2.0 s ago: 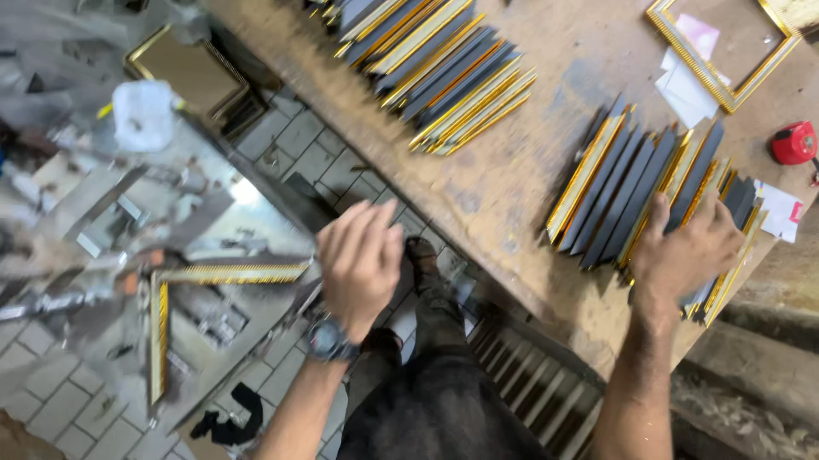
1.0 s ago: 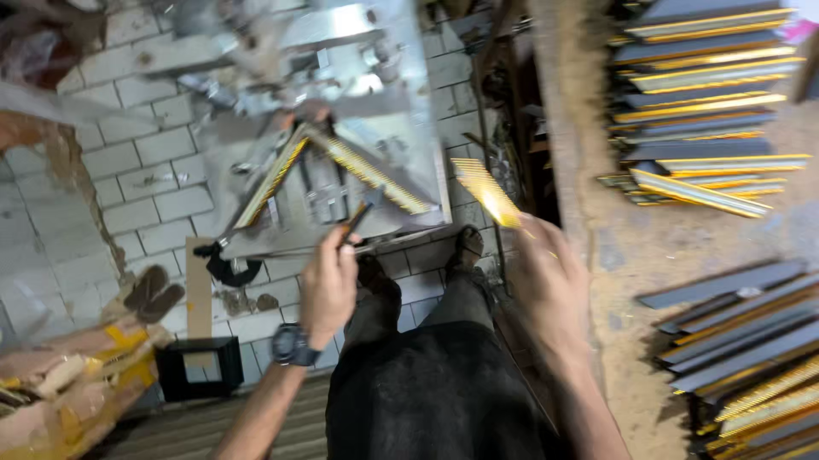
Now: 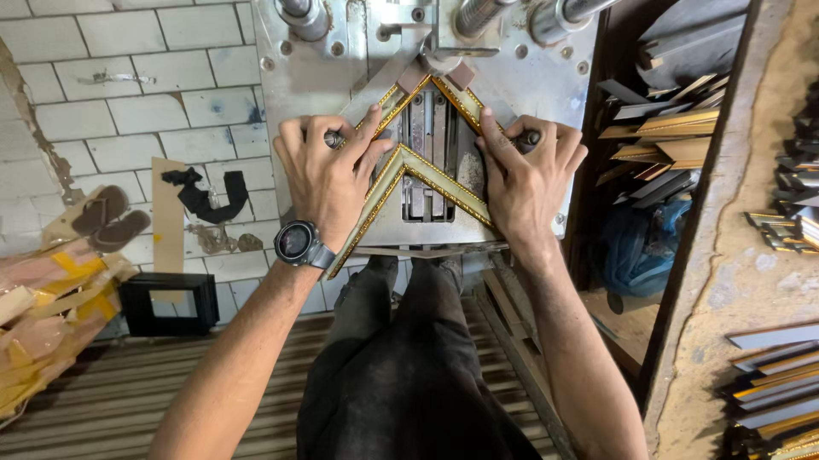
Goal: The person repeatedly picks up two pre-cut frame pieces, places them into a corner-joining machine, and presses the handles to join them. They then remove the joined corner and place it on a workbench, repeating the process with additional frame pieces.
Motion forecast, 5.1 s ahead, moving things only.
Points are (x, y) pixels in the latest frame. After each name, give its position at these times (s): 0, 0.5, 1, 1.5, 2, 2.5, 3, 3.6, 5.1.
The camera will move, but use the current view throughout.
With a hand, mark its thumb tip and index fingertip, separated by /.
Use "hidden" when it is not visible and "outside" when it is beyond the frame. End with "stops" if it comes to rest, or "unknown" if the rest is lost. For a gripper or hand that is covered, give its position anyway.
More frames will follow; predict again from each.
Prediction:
gold L-shaped frame corner: (425, 170) (425, 170) (425, 170) (450, 236) (325, 190) (381, 113) (394, 105) (387, 104) (371, 222)
short gold frame strip: (388, 109) (393, 89) (389, 124) (368, 148) (484, 142) (476, 120) (467, 105) (461, 98) (333, 323)
long gold frame strip: (471, 112) (475, 87) (467, 121) (473, 139) (468, 285) (463, 273) (458, 259) (456, 255) (423, 347)
left hand: (384, 145)/(380, 114) (383, 122)/(378, 101) (386, 151)/(381, 130) (438, 201)/(448, 177) (318, 214)/(308, 201) (376, 145)/(369, 120) (378, 147)/(374, 112) (377, 139)/(370, 111) (308, 208)/(288, 182)
right hand: (482, 139)/(486, 111) (486, 123)/(495, 96) (486, 150)/(487, 126) (500, 182)/(511, 140) (508, 185)/(513, 159) (492, 166)/(495, 145) (474, 137)/(483, 119) (471, 128)/(485, 110) (438, 232)/(446, 220)

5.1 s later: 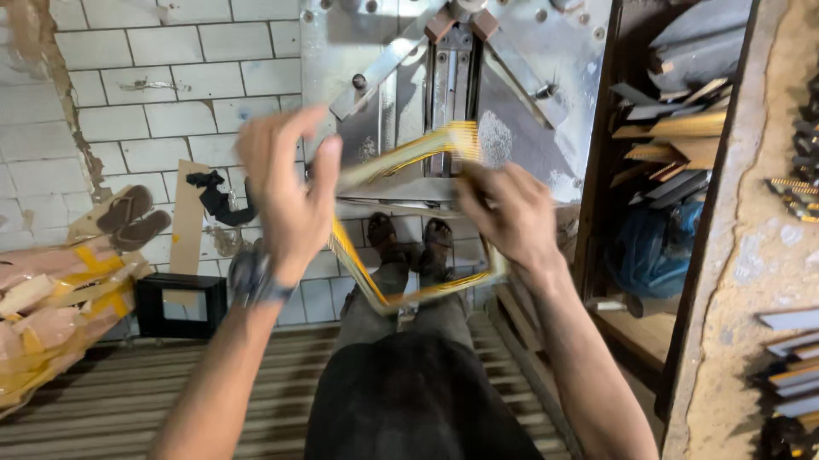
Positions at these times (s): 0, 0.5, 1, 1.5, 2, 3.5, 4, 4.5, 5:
gold L-shaped frame corner: (397, 156) (488, 54) (482, 57) (476, 51) (491, 65) outside hidden hidden hidden
short gold frame strip: (354, 266) (391, 212) (395, 208) (389, 211) (397, 215) hidden hidden hidden hidden
long gold frame strip: (442, 290) (407, 55) (418, 56) (417, 48) (424, 62) hidden hidden hidden hidden
short gold frame strip: hidden hidden hidden hidden hidden outside (728, 226) (373, 63) (373, 27)
long gold frame strip: hidden hidden hidden hidden hidden hidden hidden (570, 148) (448, 26)
left hand: (342, 131)/(326, 102) (384, 94)/(377, 66) (404, 87)/(407, 53) (400, 84)/(399, 57) (398, 94)/(401, 67) outside (702, 230)/(712, 211) (354, 109)/(355, 83) (368, 54)/(360, 23)
right hand: (458, 177)/(465, 165) (509, 105)/(515, 83) (495, 93)/(501, 72) (494, 83)/(501, 60) (498, 90)/(506, 85) outside unknown

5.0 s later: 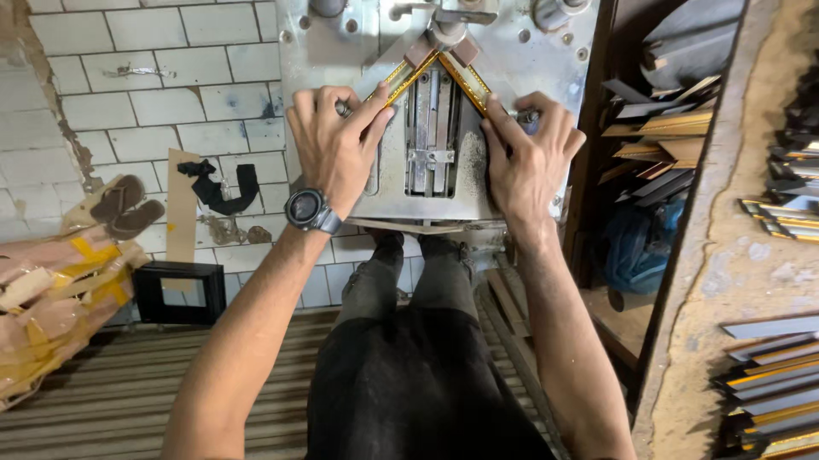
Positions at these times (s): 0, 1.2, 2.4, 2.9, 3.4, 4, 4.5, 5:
short gold frame strip: (397, 84) (393, 76) (404, 114) (404, 114) (404, 114) (395, 138) (396, 174) (396, 174)
long gold frame strip: (473, 89) (474, 74) (519, 133) (519, 133) (519, 133) (482, 119) (477, 197) (477, 197)
short gold frame strip: hidden hidden hidden outside (542, 226) (371, 170) (409, 103) (415, 99)
long gold frame strip: hidden hidden hidden outside (762, 342) (572, 203) (507, 154) (491, 103)
left hand: (391, 111)/(384, 84) (392, 115)/(391, 91) outside outside (541, 248)/(531, 222) (341, 202)/(341, 174) (399, 138)/(392, 117) (406, 127)/(405, 101)
right hand: (492, 133)/(497, 108) (493, 119)/(493, 98) outside outside outside (509, 162)/(505, 120) (499, 176)/(509, 160) (505, 133)/(509, 111)

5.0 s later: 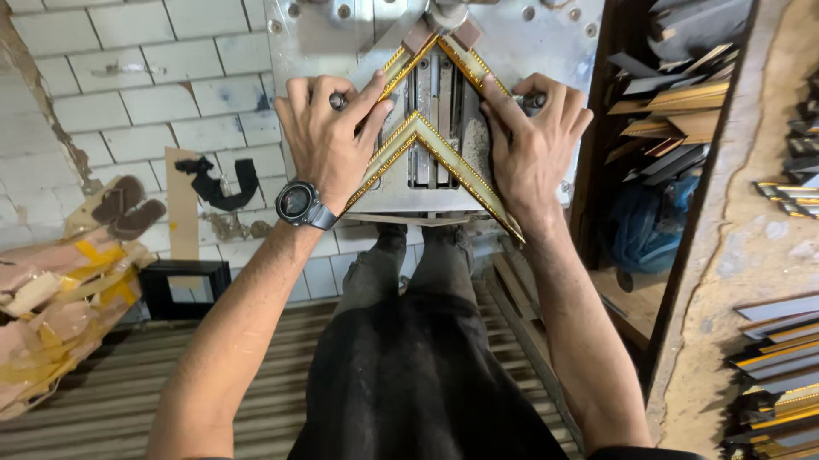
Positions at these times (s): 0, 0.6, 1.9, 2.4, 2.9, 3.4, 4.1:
short gold frame strip: (383, 156) (383, 156) (444, 237) (380, 230) (380, 230) (376, 225) (386, 222)
long gold frame strip: (467, 176) (467, 176) hidden (383, 87) (396, 60) (393, 60) (397, 54)
short gold frame strip: (395, 70) (391, 57) (370, 111) (479, 71) (465, 62) (469, 53) (476, 50)
long gold frame strip: (476, 73) (469, 53) hidden (467, 218) (456, 217) stops
left hand: (388, 101)/(386, 73) (386, 87)/(381, 64) (398, 208)/(405, 200) (373, 125)/(371, 96) (381, 99)/(383, 69) (383, 94)/(378, 68) (385, 98)/(367, 53)
right hand: (492, 104)/(494, 80) (490, 88)/(496, 59) (448, 122)/(425, 94) (506, 126)/(506, 99) (484, 96)/(488, 73) (479, 92)/(494, 92) (487, 98)/(513, 75)

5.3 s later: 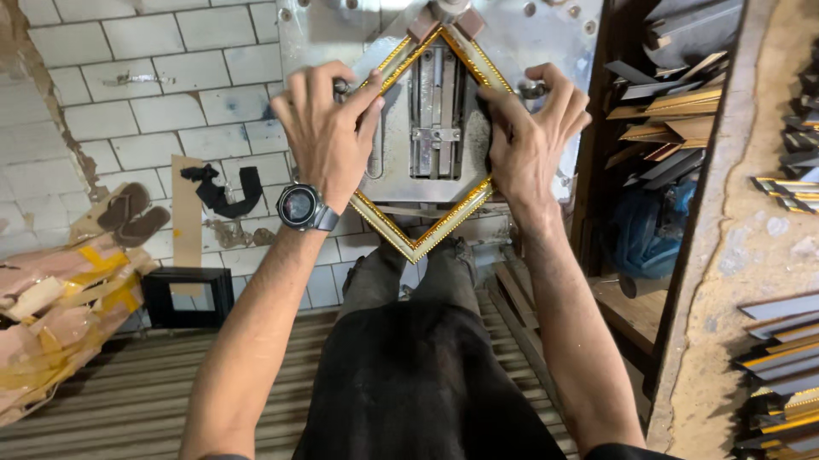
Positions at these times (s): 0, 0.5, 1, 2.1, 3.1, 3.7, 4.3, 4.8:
short gold frame strip: (480, 64) (473, 70) hidden (451, 150) hidden hidden hidden hidden
long gold frame strip: (454, 220) (458, 219) (456, 225) (374, 276) hidden hidden hidden hidden
short gold frame strip: (381, 226) (385, 229) (382, 231) (278, 214) hidden hidden hidden hidden
long gold frame strip: (394, 66) (399, 70) (392, 88) (340, 129) hidden hidden hidden hidden
short gold frame strip: hidden hidden hidden hidden outside (770, 117) (421, 52) (444, 14)
long gold frame strip: hidden hidden hidden hidden hidden outside (502, 97) (520, 28)
left hand: (379, 113)/(374, 91) (386, 105)/(385, 78) (392, 98)/(382, 88) (302, 237)/(312, 238) outside (659, 158)/(653, 118) (411, 85)/(407, 58) (421, 72)/(421, 35)
right hand: (497, 114)/(487, 97) (489, 109)/(495, 89) (495, 101)/(496, 93) (429, 250)/(431, 234) outside outside (525, 141)/(526, 107) (537, 80)/(532, 47)

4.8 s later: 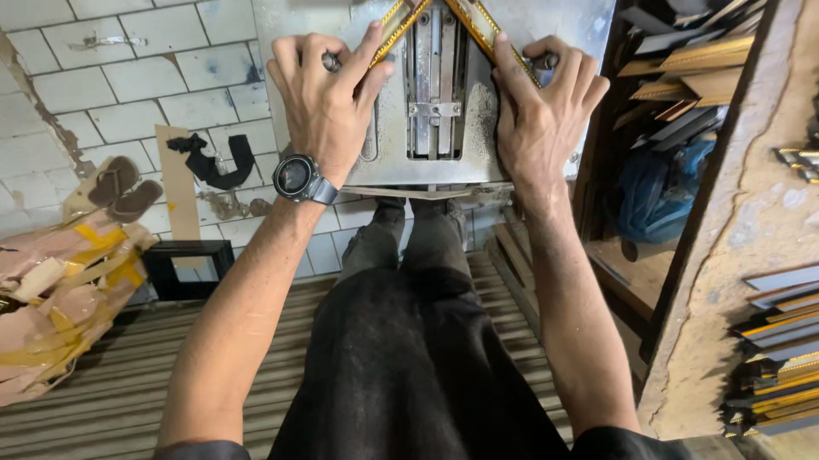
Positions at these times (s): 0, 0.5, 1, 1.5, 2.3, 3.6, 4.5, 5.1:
short gold frame strip: (394, 28) (399, 32) (386, 53) (395, 25) (431, 124) stops
long gold frame strip: (484, 32) (474, 36) (466, 57) (468, 34) (488, 99) stops
short gold frame strip: hidden hidden hidden hidden hidden outside (414, 110) (442, 68)
long gold frame strip: hidden hidden hidden hidden outside (765, 398) (511, 124) (529, 71)
left hand: (382, 79)/(378, 41) (384, 68)/(380, 40) (380, 101)/(376, 76) (377, 78)/(371, 62) outside outside (390, 151)/(387, 133) (428, 104)/(431, 75)
right hand: (508, 80)/(501, 46) (500, 76)/(500, 42) (483, 101)/(500, 103) (484, 90)/(494, 80) outside (802, 385)/(778, 361) (538, 182)/(528, 145) (541, 103)/(548, 73)

